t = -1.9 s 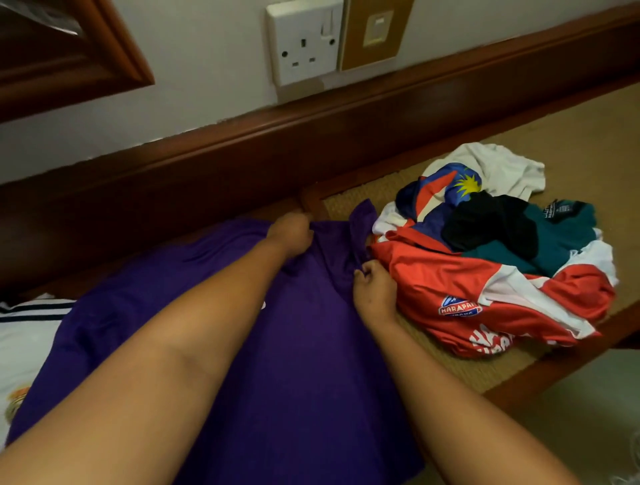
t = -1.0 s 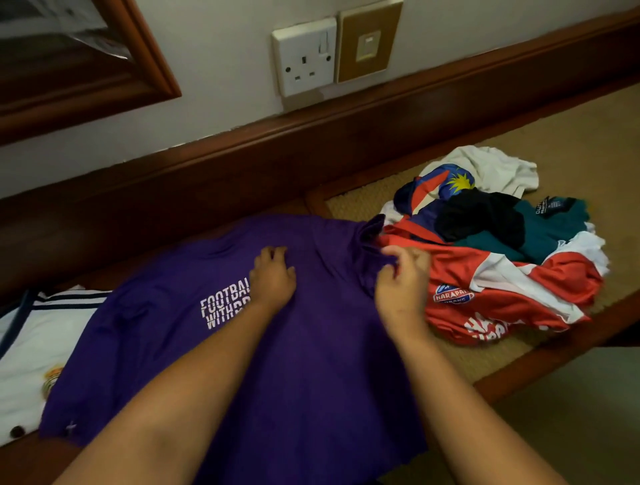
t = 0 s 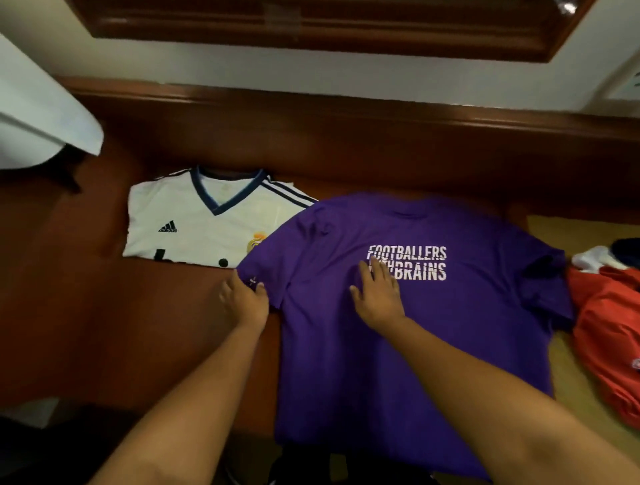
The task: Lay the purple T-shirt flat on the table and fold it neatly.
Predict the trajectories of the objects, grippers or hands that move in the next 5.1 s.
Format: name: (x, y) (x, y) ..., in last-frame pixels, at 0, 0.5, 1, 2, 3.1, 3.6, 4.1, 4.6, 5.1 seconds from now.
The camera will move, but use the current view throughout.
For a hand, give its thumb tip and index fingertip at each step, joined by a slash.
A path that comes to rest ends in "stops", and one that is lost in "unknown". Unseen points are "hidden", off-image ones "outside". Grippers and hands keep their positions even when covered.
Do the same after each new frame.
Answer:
purple T-shirt: (410, 325) (394, 317) (395, 311) (393, 313) (397, 331) (411, 359) (408, 374) stops
left hand: (259, 286)/(234, 274) (218, 229)/(227, 236) (236, 251)/(225, 243) (205, 228)/(203, 220) (285, 362)/(279, 352) (301, 443)/(290, 440) (244, 432)/(245, 426) (255, 421)/(251, 417) (308, 449)/(305, 411)
right hand: (353, 284)/(364, 259) (301, 237)/(310, 220) (317, 242)/(326, 226) (341, 274)/(338, 250) (434, 379)/(441, 359) (531, 482)/(547, 477) (540, 476)/outside outside (487, 475)/(500, 442)

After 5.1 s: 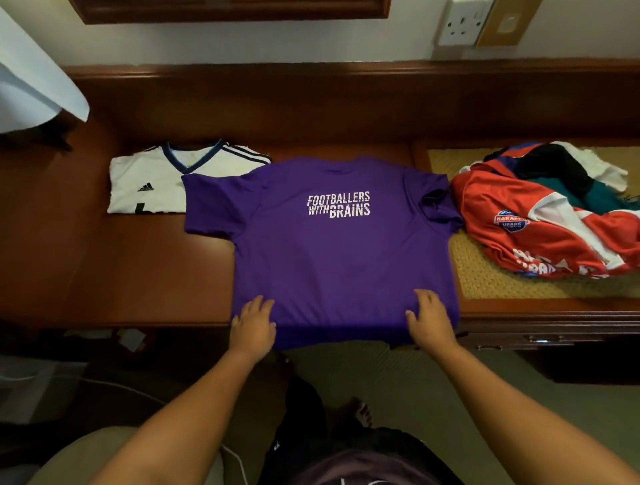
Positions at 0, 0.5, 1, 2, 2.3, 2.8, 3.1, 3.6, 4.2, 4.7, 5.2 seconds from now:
purple T-shirt: (340, 252) (340, 255) (333, 247) (330, 226) (334, 223) (307, 220) (303, 231) (307, 208) (334, 231) stops
left hand: (273, 320)/(269, 297) (277, 317)/(264, 296) (277, 257)/(268, 243) (291, 180)/(281, 162) (288, 176)/(281, 164) (210, 212)/(185, 217) (204, 221)/(187, 227) (236, 192)/(224, 172) (265, 173)/(273, 166) (268, 169)/(273, 167) (266, 165)/(268, 164)
right hand: (408, 314)/(417, 293) (403, 308)/(412, 290) (356, 247)/(367, 233) (351, 180)/(360, 163) (350, 173)/(360, 161) (226, 169)/(225, 160) (206, 181)/(197, 166) (258, 149)/(250, 144) (321, 185)/(335, 192) (345, 185)/(345, 180) (335, 184)/(335, 180)

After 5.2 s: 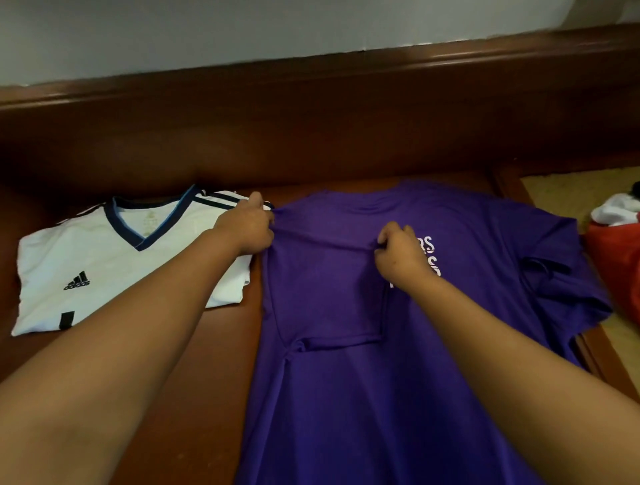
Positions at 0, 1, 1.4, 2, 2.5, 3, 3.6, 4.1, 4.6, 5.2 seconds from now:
purple T-shirt: (400, 335) (409, 333) (402, 340) (398, 360) (418, 389) (422, 425) (458, 451) (456, 412) (473, 465) (456, 433)
left hand: (269, 227)/(271, 222) (301, 260)/(297, 242) (317, 265)/(301, 234) (304, 334)/(284, 308) outside outside outside (305, 445)/(331, 411) (341, 425)/(345, 400) outside
right hand: (383, 251)/(382, 242) (389, 256)/(400, 232) (374, 279)/(387, 246) (358, 305)/(366, 274) (332, 310)/(324, 301) (324, 305)/(320, 311) outside outside outside outside

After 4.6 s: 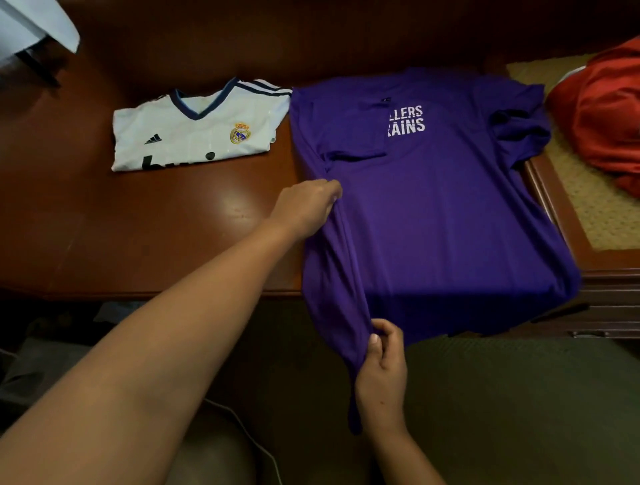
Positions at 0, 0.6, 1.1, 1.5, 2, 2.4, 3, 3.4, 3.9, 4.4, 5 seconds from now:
purple T-shirt: (420, 205) (414, 200) (408, 218) (407, 219) (409, 199) (403, 182) (411, 167) (411, 165) (406, 171) (412, 160) (411, 164)
left hand: (333, 193)/(338, 187) (309, 325)/(305, 313) (311, 318)/(313, 314) (318, 336)/(318, 341) (310, 286)/(312, 281) (313, 229)/(310, 227) (314, 209)/(309, 217) (307, 158)/(302, 162) (311, 126)/(303, 106) (320, 208)/(311, 202) (302, 218)/(303, 224)
right hand: (374, 334)/(369, 322) (368, 310)/(365, 300) (362, 257)/(363, 263) (376, 295)/(375, 271) (390, 253)/(389, 245) (382, 159)/(380, 162) (394, 104)/(397, 102) (385, 90)/(404, 93) (390, 74)/(383, 69) (353, 187)/(358, 195) (352, 209)/(362, 202)

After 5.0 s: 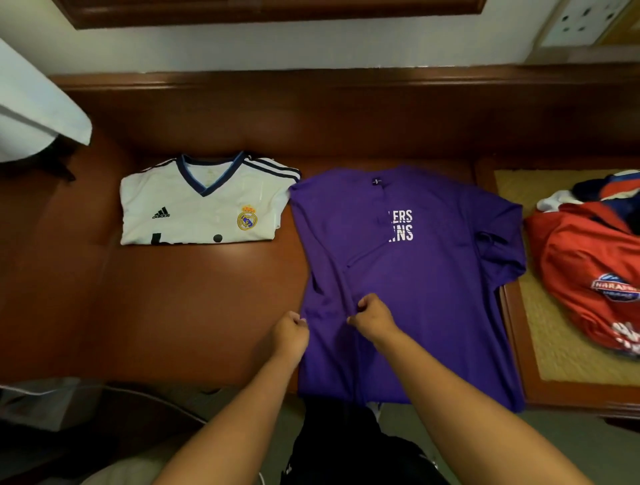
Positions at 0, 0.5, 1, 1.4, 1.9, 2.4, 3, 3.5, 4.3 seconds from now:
purple T-shirt: (402, 280) (404, 278) (396, 281) (397, 283) (420, 284) (392, 277) (374, 288) stops
left hand: (303, 320)/(304, 324) (311, 289)/(305, 271) (335, 261)/(331, 233) (386, 236)/(388, 215) (487, 228)/(474, 228) (434, 168)/(441, 167) (389, 209)/(377, 190) (367, 179)/(368, 182) (359, 183)/(360, 173)
right hand: (348, 316)/(357, 309) (357, 283)/(371, 274) (370, 269)/(389, 245) (463, 250)/(480, 235) (508, 264)/(505, 258) (443, 225)/(443, 217) (440, 213)/(433, 203) (443, 186)/(446, 184) (443, 178)/(444, 174)

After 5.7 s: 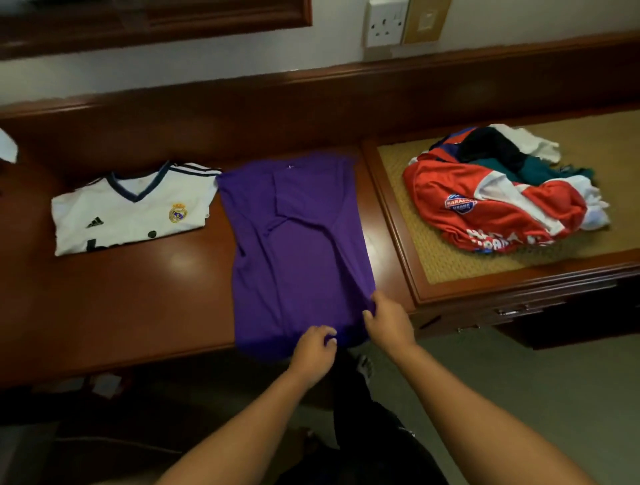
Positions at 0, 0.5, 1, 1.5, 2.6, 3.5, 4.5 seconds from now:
purple T-shirt: (298, 255) (299, 250) (298, 249) (300, 246) (302, 284) (305, 316) (298, 261)
left hand: (331, 337)/(334, 331) (332, 343)/(326, 337) (342, 345)/(337, 341) (295, 379)/(293, 374) (271, 397)/(269, 392) (268, 440)/(267, 429) (241, 328)/(246, 327)
right hand: (365, 311)/(372, 304) (380, 339)/(374, 332) (365, 339)/(371, 334) (379, 351)/(382, 340) (359, 390)/(359, 382) (385, 419)/(380, 410) (373, 298)/(367, 293)

